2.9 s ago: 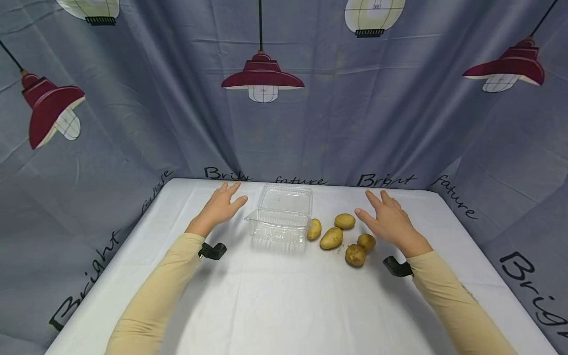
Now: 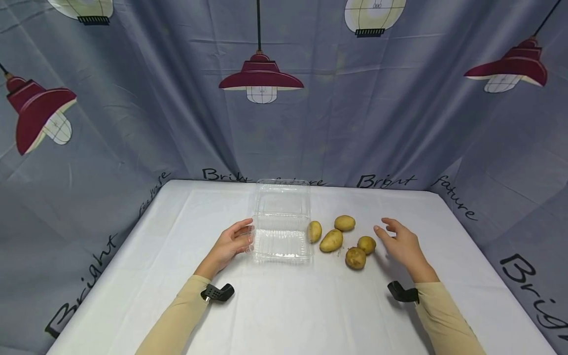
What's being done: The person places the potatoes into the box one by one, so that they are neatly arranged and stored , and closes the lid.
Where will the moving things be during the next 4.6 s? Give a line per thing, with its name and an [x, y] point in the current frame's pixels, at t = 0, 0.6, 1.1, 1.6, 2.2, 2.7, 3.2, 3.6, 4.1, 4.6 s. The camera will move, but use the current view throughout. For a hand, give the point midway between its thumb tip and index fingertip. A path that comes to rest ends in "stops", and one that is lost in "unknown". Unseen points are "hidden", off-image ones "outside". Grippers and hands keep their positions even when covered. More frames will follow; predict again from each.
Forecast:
small yellow potato: [367, 245] [367, 245] [365, 244] [365, 244] [365, 244] [362, 234] [338, 222] [310, 218] [292, 222] [274, 226]
right hand: [386, 223] [378, 230] [369, 237] [368, 240] [368, 241] [364, 230] [340, 218] [311, 216] [292, 220] [275, 226]

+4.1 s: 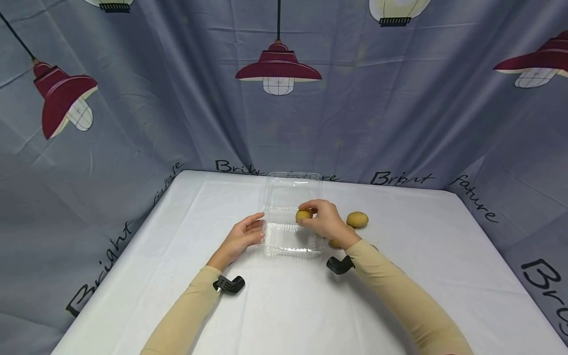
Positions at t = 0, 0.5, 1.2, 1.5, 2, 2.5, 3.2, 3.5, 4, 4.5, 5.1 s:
small yellow potato: [304, 217] [286, 221] [275, 231] stops
right hand: [305, 215] [287, 220] [274, 232] [272, 234] [273, 234] [275, 233] [318, 205] [341, 201] [362, 205] [378, 215] [382, 232]

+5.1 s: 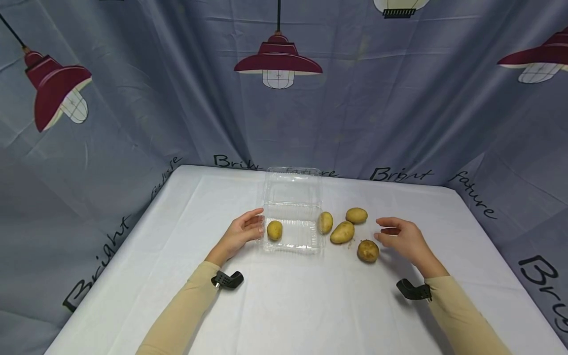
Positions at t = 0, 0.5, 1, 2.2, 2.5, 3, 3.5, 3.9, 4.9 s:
round brown potato: [368, 250] [368, 250] [368, 250] [367, 251] [367, 251] [362, 239] [351, 228] [341, 221] [307, 217]
right hand: [381, 228] [376, 240] [372, 244] [370, 247] [370, 245] [366, 234] [354, 221] [344, 216] [309, 213]

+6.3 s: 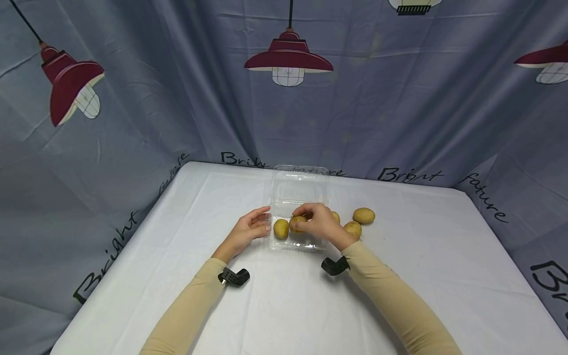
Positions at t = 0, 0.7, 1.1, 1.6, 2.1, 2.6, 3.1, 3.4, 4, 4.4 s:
right hand: [298, 222] [294, 226] [291, 230] [291, 234] [291, 234] [293, 232] [301, 222] [314, 212] [355, 197] [371, 196]

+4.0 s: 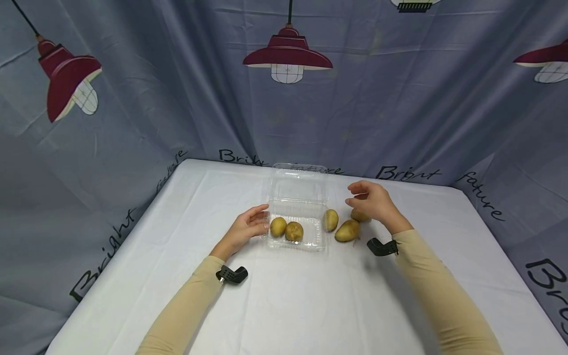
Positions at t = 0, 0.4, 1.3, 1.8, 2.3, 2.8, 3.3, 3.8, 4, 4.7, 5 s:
oval yellow potato: [361, 215] [361, 215] [361, 215] [361, 213] [361, 214] [361, 214] [360, 213] [360, 213] [360, 213] [357, 207] [349, 201]
right hand: [353, 195] [370, 194] [372, 204] [367, 206] [366, 208] [364, 208] [364, 209] [365, 209] [365, 208] [361, 202] [353, 196]

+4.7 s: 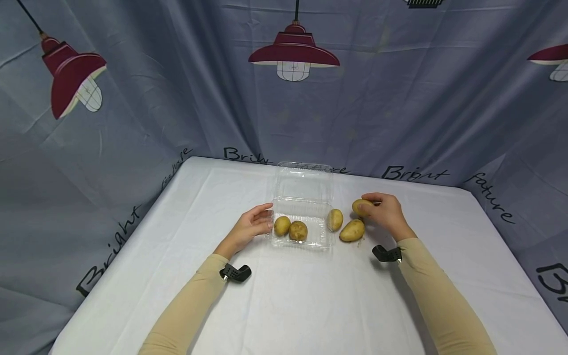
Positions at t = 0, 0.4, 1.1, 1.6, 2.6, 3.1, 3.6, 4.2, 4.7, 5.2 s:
oval yellow potato: [363, 207] [354, 201] [334, 200] [322, 204] [304, 212] [301, 213] [295, 215] stops
right hand: [367, 202] [358, 196] [336, 195] [325, 199] [306, 209] [302, 209] [301, 213] [303, 211] [319, 202] [349, 203]

